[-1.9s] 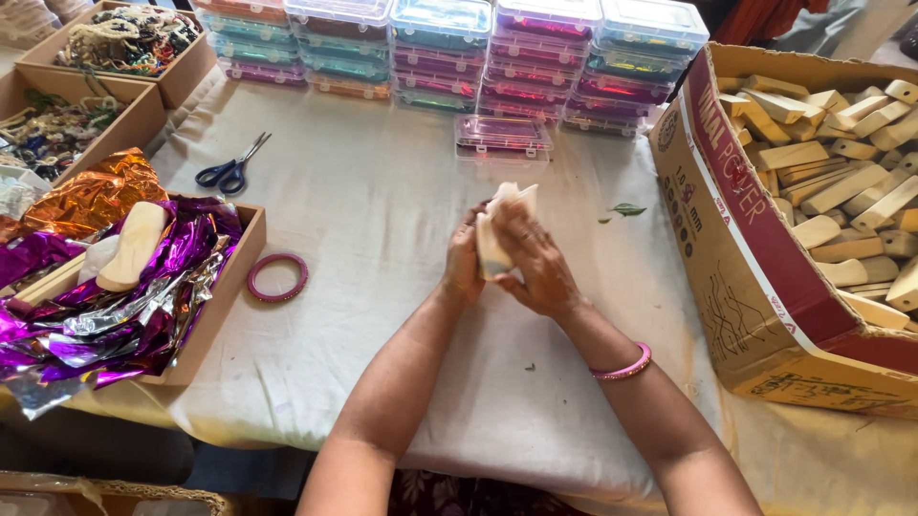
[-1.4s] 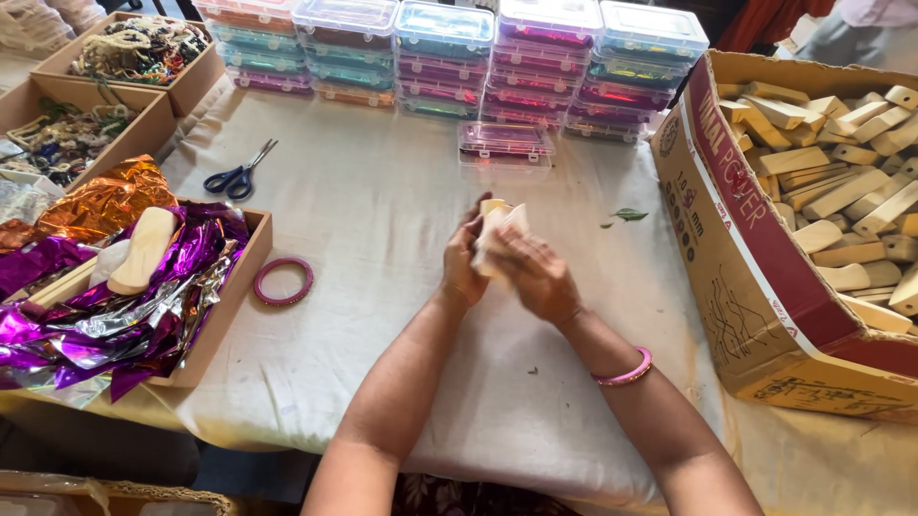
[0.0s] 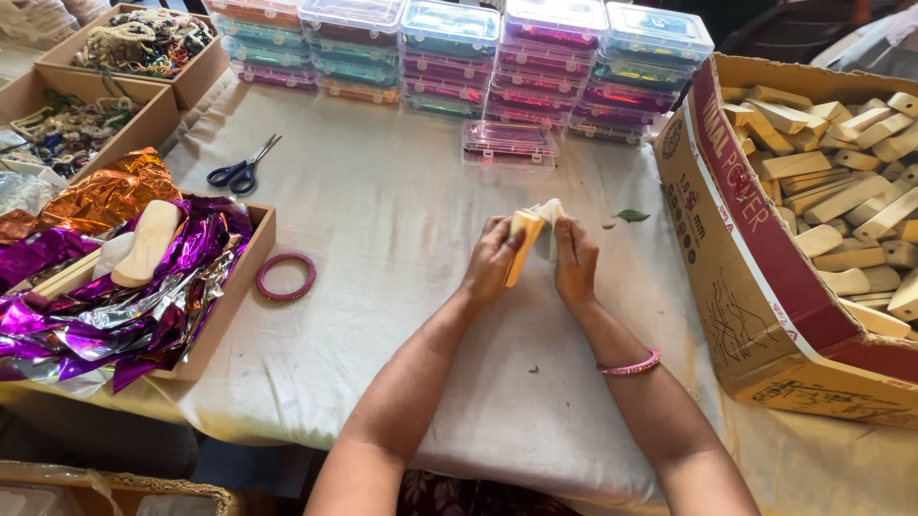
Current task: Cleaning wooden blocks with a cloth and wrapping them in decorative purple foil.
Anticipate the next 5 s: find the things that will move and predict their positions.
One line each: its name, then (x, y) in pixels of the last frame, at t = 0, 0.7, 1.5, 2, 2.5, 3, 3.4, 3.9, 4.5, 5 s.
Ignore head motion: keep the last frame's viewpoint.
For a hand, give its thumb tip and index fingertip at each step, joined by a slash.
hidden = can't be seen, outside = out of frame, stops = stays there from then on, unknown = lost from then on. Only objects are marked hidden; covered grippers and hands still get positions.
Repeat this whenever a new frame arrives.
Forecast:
pair of wooden blocks: (522, 244) (522, 242) (488, 255) (504, 272) (508, 268) (507, 255) (478, 229) (508, 226) (518, 234) (523, 249)
white cleaning cloth: (549, 224) (542, 213) (498, 228) (525, 217) (540, 213) (526, 239) (506, 236) (486, 259) (525, 263) (550, 238)
left hand: (521, 228)/(526, 217) (533, 256)/(516, 207) (490, 217)/(514, 205) (507, 233)/(525, 219) (513, 232)/(527, 217) (516, 273)/(509, 218) (464, 207)/(477, 194) (482, 219)/(502, 200) (518, 235)/(511, 200) (519, 258)/(513, 214)
right hand: (562, 223)/(553, 221) (559, 222)/(555, 224) (490, 273)/(500, 221) (502, 263)/(507, 216) (509, 253)/(519, 209) (529, 243)/(523, 229) (499, 264)/(492, 241) (476, 318)/(475, 244) (550, 230)/(516, 226) (540, 263)/(537, 231)

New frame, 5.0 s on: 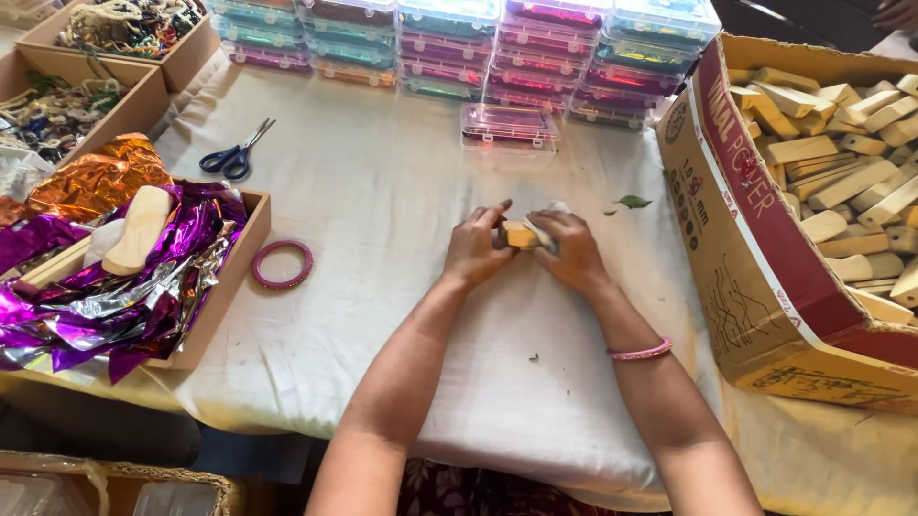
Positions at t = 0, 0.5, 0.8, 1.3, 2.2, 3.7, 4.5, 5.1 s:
pair of wooden blocks: (519, 235) (508, 232) hidden hidden (550, 234) (565, 241) (505, 197) (515, 236)
white cleaning cloth: (546, 224) (551, 212) (556, 227) (560, 223) (560, 224) (573, 221) (516, 235) (540, 233)
left hand: (514, 245)/(509, 199) (516, 252)/(504, 185) (511, 253)/(508, 187) (508, 245)/(513, 188) (551, 248)/(548, 217) (555, 245)/(558, 223) (497, 202)/(496, 181) (517, 246)/(512, 214)
right hand: (536, 249)/(533, 217) (511, 235)/(520, 201) (514, 229)/(520, 198) (511, 239)/(512, 210) (563, 207)/(546, 205) (582, 205)/(554, 210) (522, 223)/(518, 202) (526, 244)/(523, 214)

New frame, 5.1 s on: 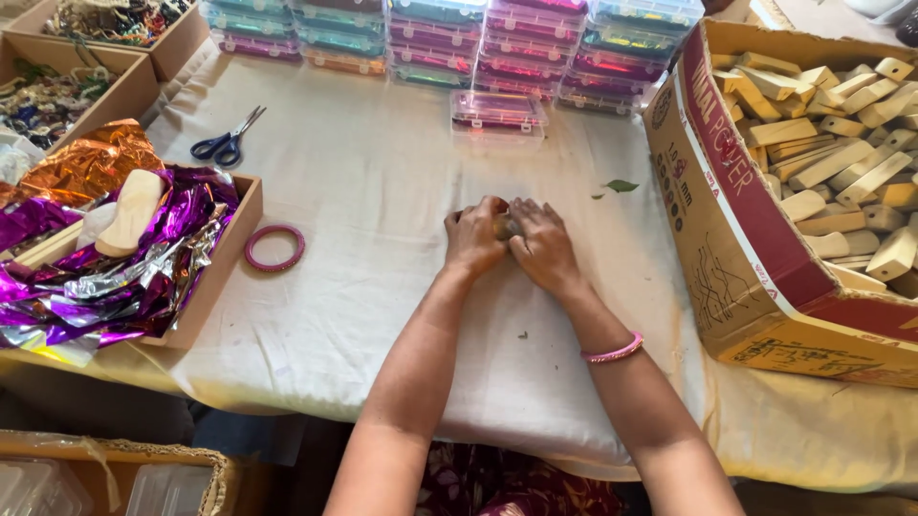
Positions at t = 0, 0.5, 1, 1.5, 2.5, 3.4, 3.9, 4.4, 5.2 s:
pair of wooden blocks: (508, 226) (505, 209) (503, 192) (536, 209) (521, 235) (542, 232) (504, 239) (493, 244) (530, 227)
white cleaning cloth: (532, 223) (552, 222) (543, 185) (555, 196) (533, 205) (551, 200) (528, 217) (506, 188) (531, 200)
left hand: (510, 236)/(504, 204) (501, 237)/(495, 173) (500, 208)/(493, 181) (533, 219)/(532, 188) (523, 249)/(522, 215) (549, 247)/(549, 214) (511, 256)/(491, 213) (496, 202)/(516, 190) (540, 236)/(531, 209)
right hand: (519, 234)/(515, 205) (506, 233)/(504, 205) (519, 214)/(522, 191) (563, 200)/(571, 179) (538, 210)/(537, 189) (562, 204)/(561, 192) (528, 218)/(526, 211) (479, 246)/(492, 194) (553, 203)/(540, 191)

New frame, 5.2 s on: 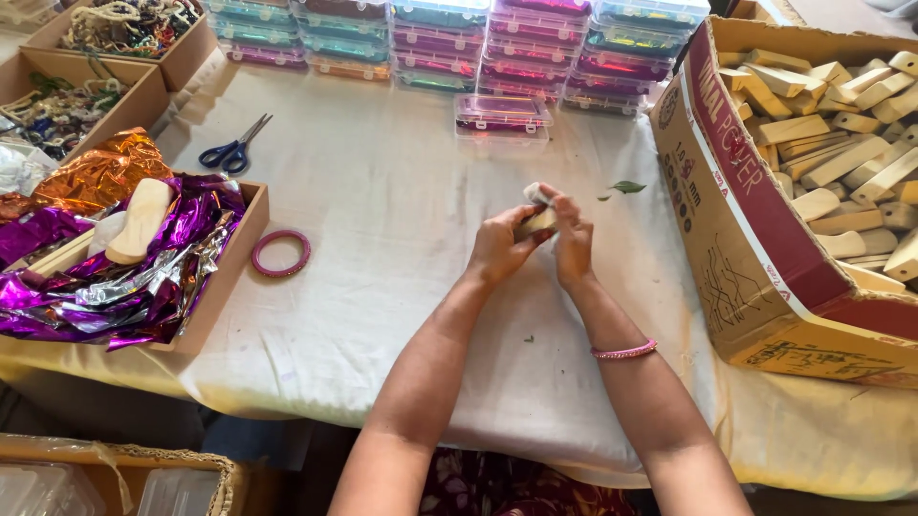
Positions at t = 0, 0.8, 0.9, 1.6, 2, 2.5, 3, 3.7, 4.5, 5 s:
pair of wooden blocks: (538, 224) (530, 225) (521, 223) (510, 208) (504, 200) (547, 228) (529, 228) (508, 229) (532, 192) (527, 240)
white cleaning cloth: (538, 196) (541, 196) (540, 194) (522, 187) (526, 218) (530, 209) (544, 209) (529, 189) (507, 204) (557, 187)
left hand: (548, 232)/(538, 205) (541, 236)/(538, 209) (534, 228)/(531, 199) (507, 199)/(517, 176) (498, 198)/(480, 167) (505, 230)/(505, 178) (525, 241)/(525, 197) (499, 200)/(524, 192) (498, 196)/(527, 194) (524, 216)/(542, 208)
right hand: (560, 199)/(547, 187) (554, 200)/(538, 189) (538, 211)/(531, 191) (494, 231)/(520, 182) (509, 235)/(517, 187) (505, 241)/(500, 208) (546, 207)/(547, 193) (493, 244)/(510, 189) (485, 255)/(504, 197) (525, 222)/(533, 185)

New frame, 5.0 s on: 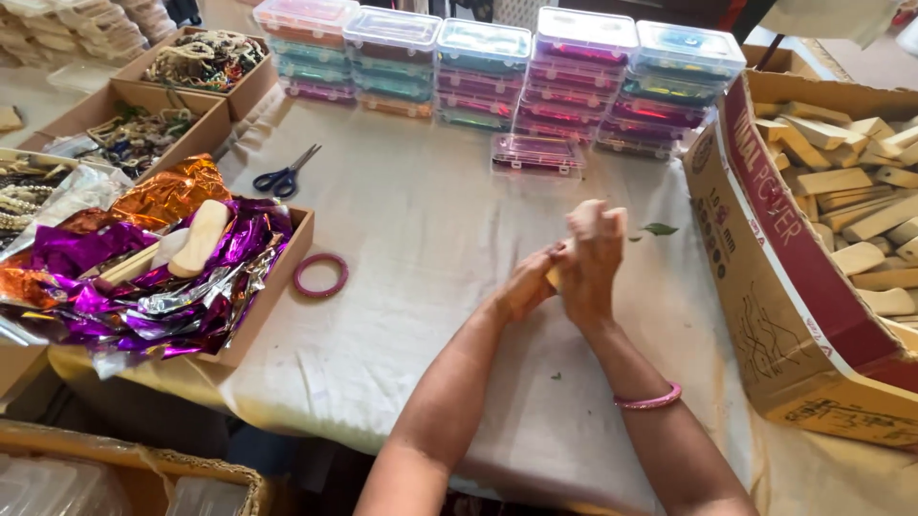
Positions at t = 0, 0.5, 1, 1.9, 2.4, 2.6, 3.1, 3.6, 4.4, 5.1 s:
pair of wooden blocks: (558, 269) (509, 231) (558, 246) (565, 259) (539, 240) (527, 217) (570, 260) (539, 239) (529, 221) (574, 255)
white cleaning cloth: (591, 221) (538, 260) (582, 216) (575, 222) (558, 243) (528, 248) (576, 239) (559, 237) (539, 244) (586, 239)
left hand: (557, 247)/(574, 240) (494, 216)/(498, 209) (545, 237)/(557, 222) (556, 263)/(567, 222) (542, 237)/(519, 205) (516, 215)/(519, 195) (568, 277)/(569, 244) (548, 239)/(523, 212) (524, 217)/(519, 198) (572, 274)/(576, 239)
right hand: (558, 252)/(568, 218) (522, 270)/(530, 245) (561, 250)/(584, 211) (573, 239)/(583, 217) (561, 244)/(556, 245) (544, 250)/(553, 222) (584, 240)/(579, 226) (566, 239)/(562, 237) (538, 251)/(540, 237) (588, 238)/(585, 223)

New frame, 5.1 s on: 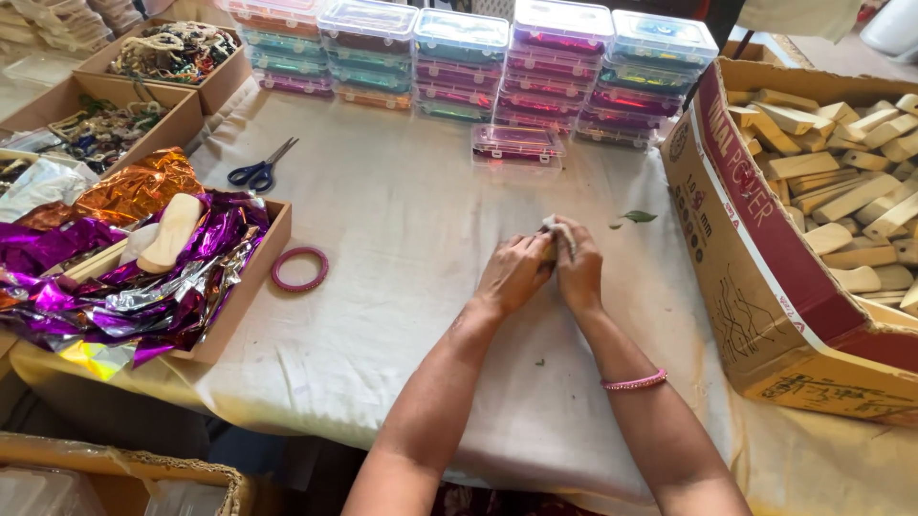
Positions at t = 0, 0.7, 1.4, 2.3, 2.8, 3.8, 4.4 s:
pair of wooden blocks: (548, 249) (499, 256) stops
white cleaning cloth: (561, 234) (568, 252) stops
purple foil sheet: (229, 228) (229, 228) (229, 228) (202, 224) (199, 224) (206, 230) (290, 201)
left hand: (548, 268)/(549, 234) (501, 250)/(485, 222) (193, 246)/(163, 222) (165, 242)/(151, 222) (159, 229)/(118, 179) (216, 255)/(197, 218) (210, 256)/(189, 221)
right hand: (561, 233)/(559, 218) (534, 229)/(548, 213) (240, 216)/(228, 210) (210, 214)/(200, 214) (213, 245)/(194, 231) (212, 241)/(211, 235) (365, 202)/(360, 192)

